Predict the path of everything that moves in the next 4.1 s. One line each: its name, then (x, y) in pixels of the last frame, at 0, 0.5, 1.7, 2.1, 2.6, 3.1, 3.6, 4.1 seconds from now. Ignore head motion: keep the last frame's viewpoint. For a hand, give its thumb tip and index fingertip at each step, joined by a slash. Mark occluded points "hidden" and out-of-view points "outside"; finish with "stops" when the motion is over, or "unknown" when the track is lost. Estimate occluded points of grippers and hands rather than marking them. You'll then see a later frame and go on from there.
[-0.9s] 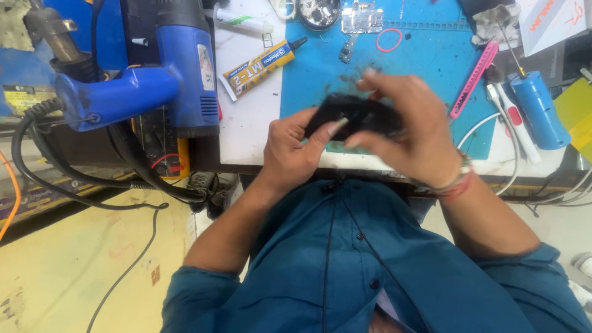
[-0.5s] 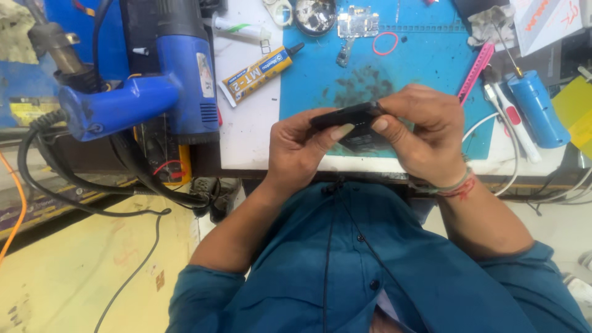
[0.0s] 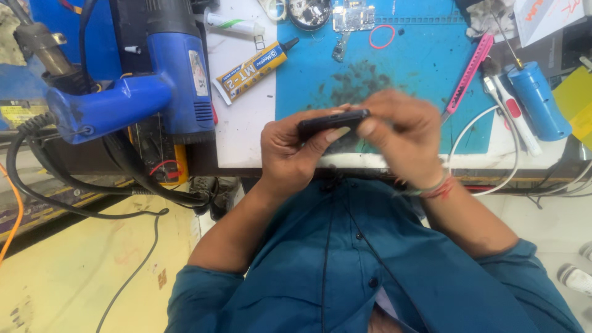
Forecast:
black smartphone: (335, 124) (324, 111) (364, 115) (380, 119) (324, 119) (384, 146) (371, 143) (379, 90)
orange-pink rubber band: (382, 37) (364, 51) (419, 112) (449, 126) (361, 107) (398, 112) (403, 130) (396, 59)
left hand: (339, 131)/(342, 111) (319, 92)/(322, 71) (364, 112)/(375, 95) (376, 125)/(383, 110) (342, 111)/(355, 96) (389, 152)/(410, 134) (376, 148)/(390, 135) (384, 77)/(392, 63)
right hand: (360, 126)/(360, 108) (368, 53)/(369, 45) (392, 114)/(391, 91) (407, 132)/(422, 77) (416, 141)/(401, 146) (384, 108)/(368, 69) (424, 85)/(395, 66) (437, 62)/(464, 6)

